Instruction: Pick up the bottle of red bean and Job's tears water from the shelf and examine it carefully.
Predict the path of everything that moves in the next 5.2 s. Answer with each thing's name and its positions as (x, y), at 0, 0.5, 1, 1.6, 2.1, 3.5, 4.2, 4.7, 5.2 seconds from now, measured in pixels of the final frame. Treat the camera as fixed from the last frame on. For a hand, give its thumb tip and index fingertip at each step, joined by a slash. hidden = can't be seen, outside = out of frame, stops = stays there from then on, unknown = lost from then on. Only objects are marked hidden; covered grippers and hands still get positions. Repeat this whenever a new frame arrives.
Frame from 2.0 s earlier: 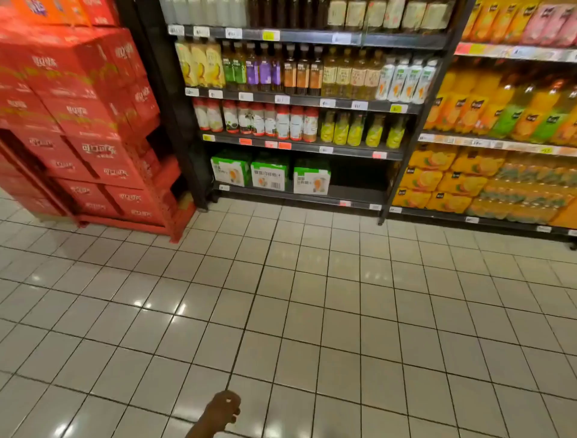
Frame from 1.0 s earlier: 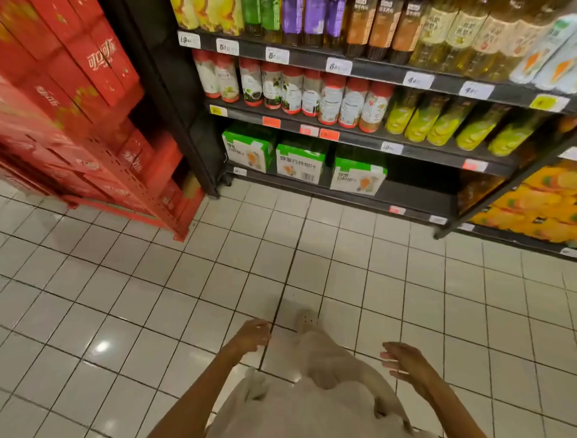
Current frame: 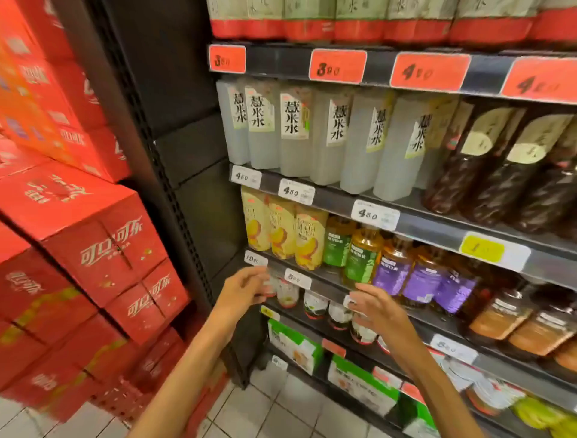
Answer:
red bean and Job's tears water bottle: (227, 16) (227, 16) outside outside outside (246, 80) (249, 77) (241, 76) (243, 90)
left hand: (260, 276)/(267, 269) (208, 6)/outside (225, 18)/outside (240, 17)/outside (236, 24)/outside (186, 64)/(247, 81) (213, 57)/(259, 73) (191, 60)/(232, 64) (177, 58)/(226, 74)
right hand: (350, 295)/(351, 289) (298, 19)/outside outside outside outside outside outside outside outside

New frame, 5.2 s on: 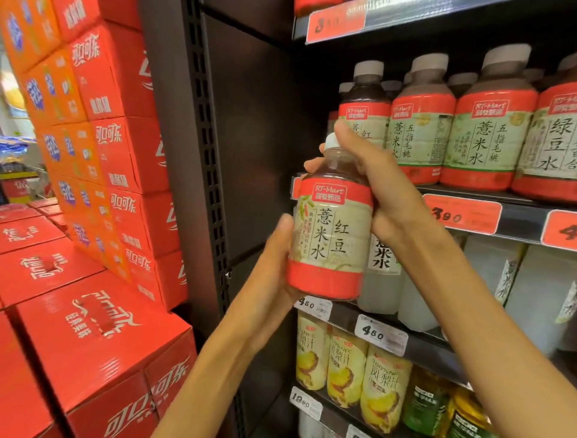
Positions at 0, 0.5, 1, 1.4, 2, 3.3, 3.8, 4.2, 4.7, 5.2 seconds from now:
red bean and Job's tears water bottle: (331, 223) (315, 230) (326, 233) (320, 229) (325, 233) (330, 220) (338, 230) (329, 225) (335, 225) (339, 225)
left hand: (295, 213)/(334, 221) (297, 229)/(338, 230) (311, 234)/(335, 233) (304, 234)/(338, 233) (300, 233)/(349, 246) (323, 242)/(329, 227) (322, 245)/(347, 235) (338, 255)/(329, 230) (320, 234)/(342, 229) (337, 254)/(330, 236)
right hand: (330, 126)/(316, 148) (318, 143)/(293, 166) (327, 142)/(310, 165) (323, 151)/(301, 164) (328, 153)/(311, 161) (332, 141)/(316, 151) (343, 139)/(314, 149) (320, 145)/(317, 141) (340, 137)/(322, 140) (342, 134)/(320, 146)

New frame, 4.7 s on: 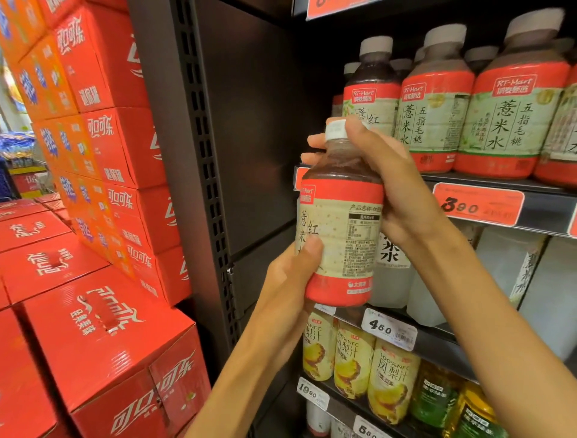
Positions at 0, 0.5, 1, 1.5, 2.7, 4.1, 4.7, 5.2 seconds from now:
red bean and Job's tears water bottle: (340, 219) (344, 219) (332, 221) (343, 214) (340, 229) (339, 228) (329, 213) (323, 221)
left hand: (324, 230)/(348, 224) (342, 252)/(336, 231) (356, 267)/(319, 221) (346, 252)/(345, 233) (318, 236)/(353, 228) (321, 236)/(351, 224) (301, 207)/(346, 213) (298, 216)/(359, 237)
right hand: (345, 122)/(325, 127) (347, 120)/(323, 134) (328, 139)/(316, 153) (369, 120)/(324, 136) (348, 121)/(307, 141) (344, 124)/(313, 136) (323, 134)/(310, 148) (308, 164)/(301, 176)

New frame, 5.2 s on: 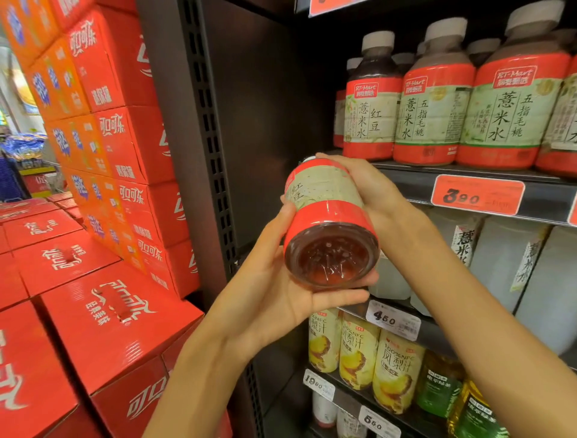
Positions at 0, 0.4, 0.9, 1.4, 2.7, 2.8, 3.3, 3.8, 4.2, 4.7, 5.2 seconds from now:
red bean and Job's tears water bottle: (326, 212) (329, 202) (337, 198) (332, 202) (327, 193) (327, 197) (339, 205) (337, 195) (323, 112) (311, 105) (311, 101)
left hand: (302, 206)/(361, 226) (332, 222)/(348, 220) (353, 252)/(321, 197) (348, 260)/(330, 212) (319, 199)/(335, 195) (294, 195)/(339, 193) (331, 201)/(350, 211) (302, 191)/(337, 194) (350, 163)/(313, 124) (332, 144)/(294, 120) (338, 134)/(289, 114)
right hand: (311, 158)/(305, 170) (324, 122)/(308, 141) (332, 150)/(324, 131) (353, 136)/(314, 133) (327, 111)/(312, 134) (332, 108)/(313, 129) (330, 114)/(317, 138) (340, 111)/(318, 131) (334, 42)/(318, 43) (314, 46)/(319, 32) (322, 74)/(324, 54)

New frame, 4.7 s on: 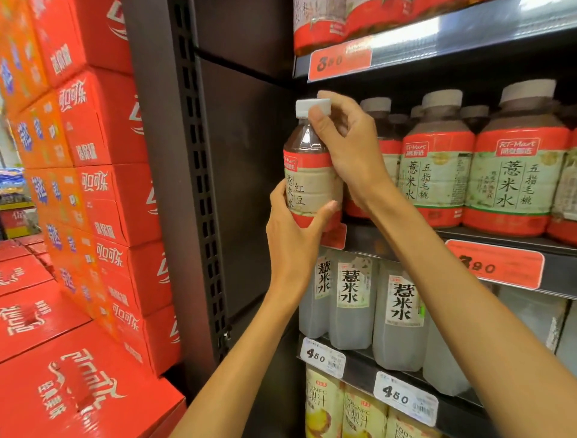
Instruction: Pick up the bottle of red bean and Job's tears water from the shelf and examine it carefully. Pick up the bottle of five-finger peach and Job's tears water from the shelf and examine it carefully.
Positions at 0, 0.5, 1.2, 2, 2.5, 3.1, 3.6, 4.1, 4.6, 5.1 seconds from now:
red bean and Job's tears water bottle: (313, 169) (314, 164) (320, 162) (326, 165) stops
red bean and Job's tears water bottle: (382, 152) (382, 152) (347, 177) (374, 152) (375, 167) (422, 305) (400, 322) (383, 328) (391, 323) (391, 313)
left hand: (333, 204)/(292, 177) (338, 191)/(286, 170) (335, 195)/(298, 159) (374, 212)/(344, 179) (369, 212)/(339, 175) (385, 298)/(388, 276) (331, 285)/(368, 269) (314, 279)/(365, 275) (346, 294)/(384, 283) (314, 276)/(364, 278)
right hand: (315, 111)/(318, 97) (321, 135)/(323, 116) (342, 133)/(345, 107) (350, 119)/(385, 77) (345, 115)/(346, 102) (382, 162)/(356, 196) (368, 178)/(329, 199) (350, 177)/(321, 212) (354, 175)/(328, 203) (361, 175)/(342, 208)

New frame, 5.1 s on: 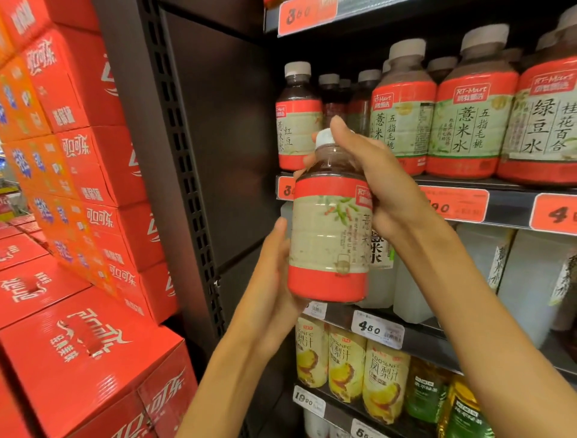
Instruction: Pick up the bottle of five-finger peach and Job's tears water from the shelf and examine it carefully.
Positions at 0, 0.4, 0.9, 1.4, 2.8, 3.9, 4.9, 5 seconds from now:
red bean and Job's tears water bottle: (331, 221) (330, 222) (322, 237) (312, 247) (324, 227) (333, 232) (331, 240) (330, 241)
left hand: (287, 219)/(333, 221) (299, 212)/(352, 221) (287, 219)/(342, 235) (278, 230)/(345, 245) (344, 283)/(304, 212) (305, 227)/(334, 231) (294, 223)/(348, 228) (292, 224)/(354, 235)
right hand: (325, 124)/(309, 155) (328, 133)/(305, 158) (313, 163)/(307, 179) (296, 195)/(298, 207) (320, 210)/(301, 176) (327, 150)/(309, 173) (324, 154)/(302, 170) (319, 151)/(300, 172)

